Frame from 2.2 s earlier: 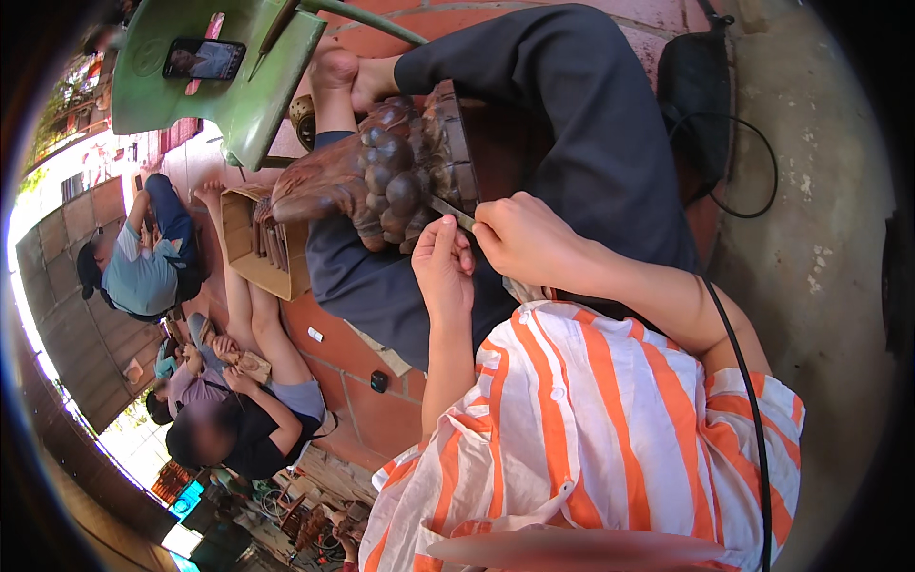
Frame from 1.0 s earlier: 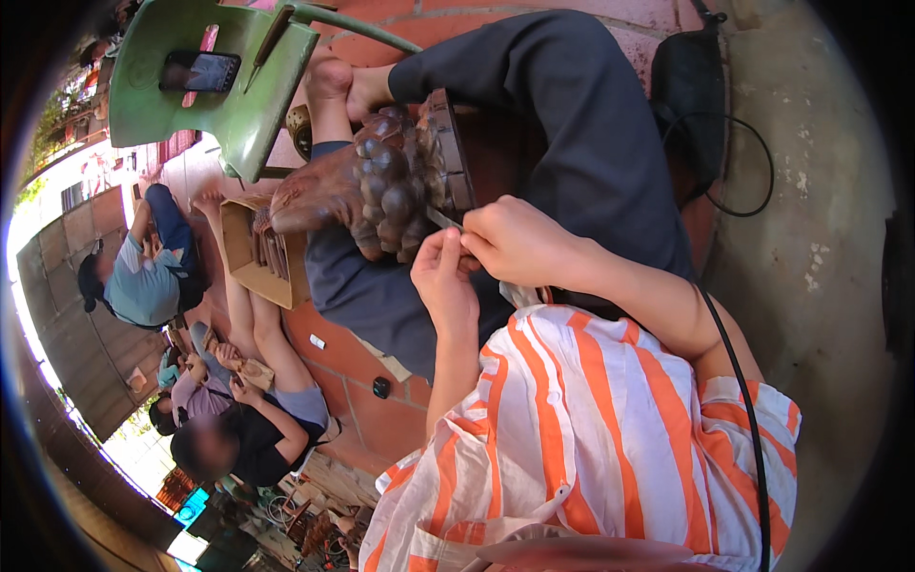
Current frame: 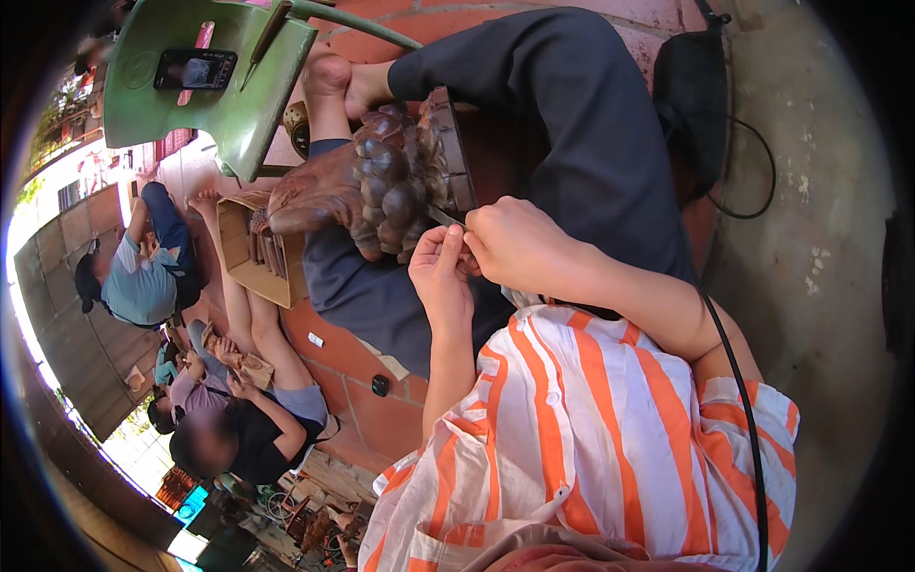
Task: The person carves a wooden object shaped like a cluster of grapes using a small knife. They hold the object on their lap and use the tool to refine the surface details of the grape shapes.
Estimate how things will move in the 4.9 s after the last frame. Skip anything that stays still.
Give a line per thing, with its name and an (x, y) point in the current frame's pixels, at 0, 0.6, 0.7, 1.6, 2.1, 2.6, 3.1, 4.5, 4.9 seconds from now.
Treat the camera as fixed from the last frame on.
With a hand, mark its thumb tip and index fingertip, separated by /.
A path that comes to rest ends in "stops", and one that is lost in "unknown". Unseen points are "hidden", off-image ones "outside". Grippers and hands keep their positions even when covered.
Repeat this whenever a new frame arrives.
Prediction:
flat metal carving knife: (449, 222) (447, 221) (450, 229) (453, 223) (450, 241) (448, 234) (447, 228) (457, 229) (427, 256)
left hand: (448, 226)/(456, 229) (451, 226)/(453, 232) (457, 234)/(455, 241) (456, 227)/(461, 243) (465, 246)/(467, 256) (454, 245)/(455, 255) (448, 230)/(454, 243) (459, 233)/(464, 246) (446, 260)/(447, 266)
right hand: (473, 238)/(488, 249) (468, 241)/(482, 247) (478, 250)/(491, 253) (478, 242)/(495, 252) (490, 257)/(509, 264) (476, 256)/(491, 265) (473, 246)/(487, 256) (481, 247)/(496, 257) (471, 273)/(486, 281)

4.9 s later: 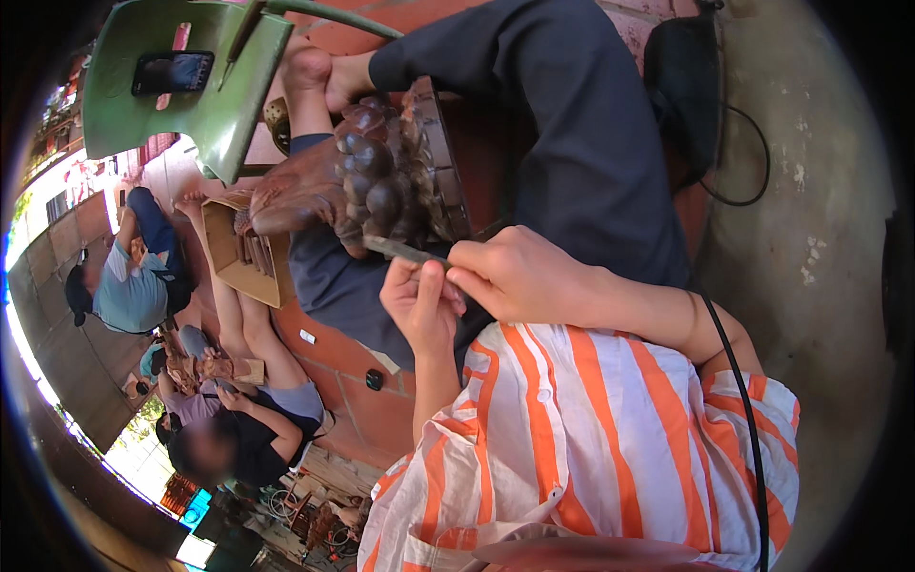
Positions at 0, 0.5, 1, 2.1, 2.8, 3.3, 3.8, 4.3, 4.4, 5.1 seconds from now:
flat metal carving knife: (412, 255) (435, 229) (436, 228) (410, 247) (433, 232) (434, 227) (440, 227) (432, 240) (440, 225) (503, 264)
left hand: (432, 258)/(434, 263) (435, 237)/(439, 241) (440, 234)/(444, 239) (429, 261)/(432, 267) (437, 244)/(444, 253) (438, 233)/(443, 242) (447, 236)/(449, 240) (445, 249)/(448, 258) (448, 235)/(450, 243) (424, 248)/(436, 254)
right hand: (457, 271)/(474, 278) (453, 250)/(467, 259) (460, 246)/(471, 257) (454, 282)/(465, 290) (458, 259)/(467, 264) (457, 246)/(472, 256) (464, 249)/(476, 257) (466, 265)/(480, 272) (465, 249)/(478, 257) (520, 242)/(490, 247)

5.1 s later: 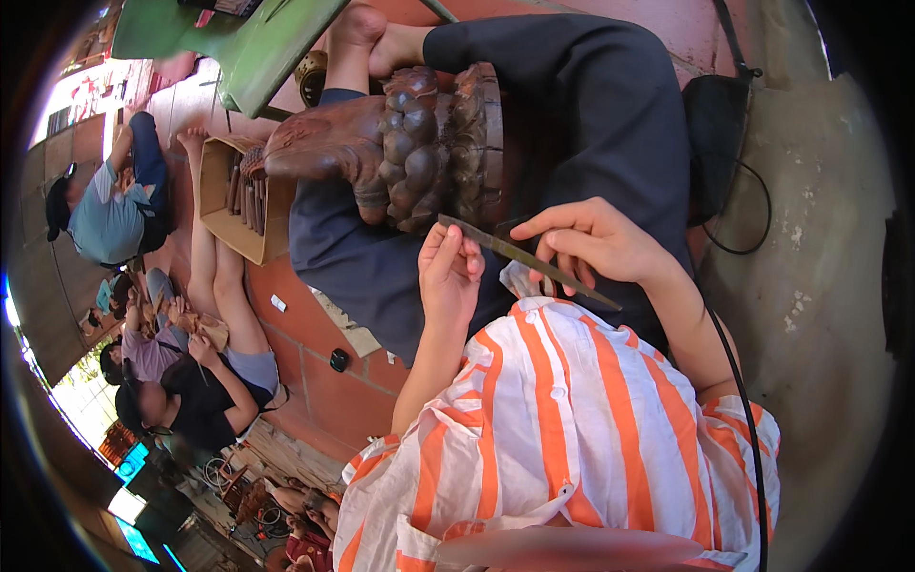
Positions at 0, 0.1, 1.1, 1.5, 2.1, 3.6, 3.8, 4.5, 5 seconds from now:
flat metal carving knife: (523, 259) (535, 253) (480, 253) (458, 253) (446, 238) (452, 218) (451, 197) (443, 223) (448, 199)
left hand: (444, 227)/(455, 236) (451, 222)/(463, 234) (584, 281)/(576, 262) (606, 269)/(607, 254) (594, 269)/(597, 254) (575, 302)/(586, 277) (576, 285)/(582, 255) (580, 303)/(588, 268) (569, 278)/(572, 254)
right hand: (548, 239)/(516, 239) (534, 251)/(502, 233) (471, 250)/(461, 233) (483, 256)/(464, 244) (494, 252)/(465, 221) (495, 267)/(468, 229) (489, 257)/(465, 219) (490, 281)/(464, 242) (483, 274)/(459, 234)

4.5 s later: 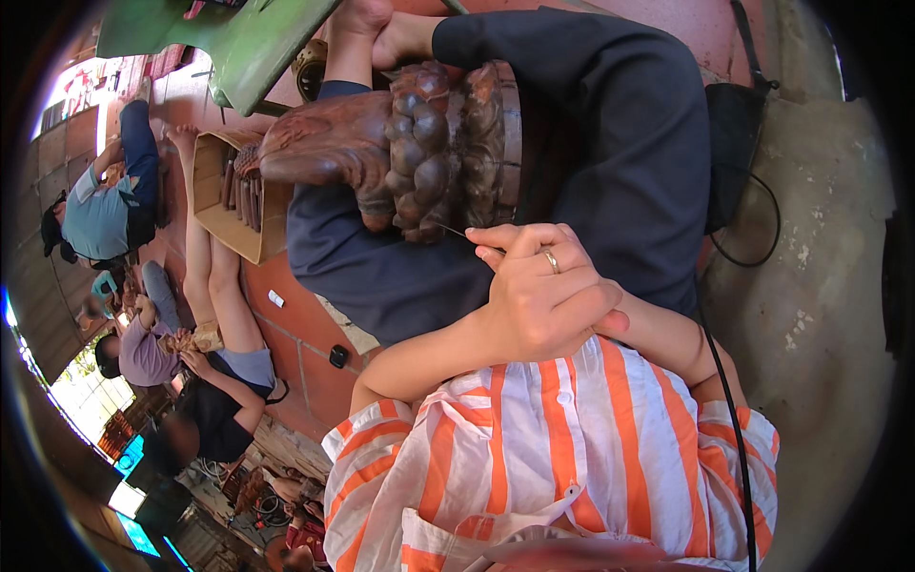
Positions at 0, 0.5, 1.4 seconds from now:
flat metal carving knife: (455, 232) (460, 206) (468, 207)
left hand: (595, 324)/(607, 291) (586, 298)/(592, 275) (597, 309)/(595, 285)

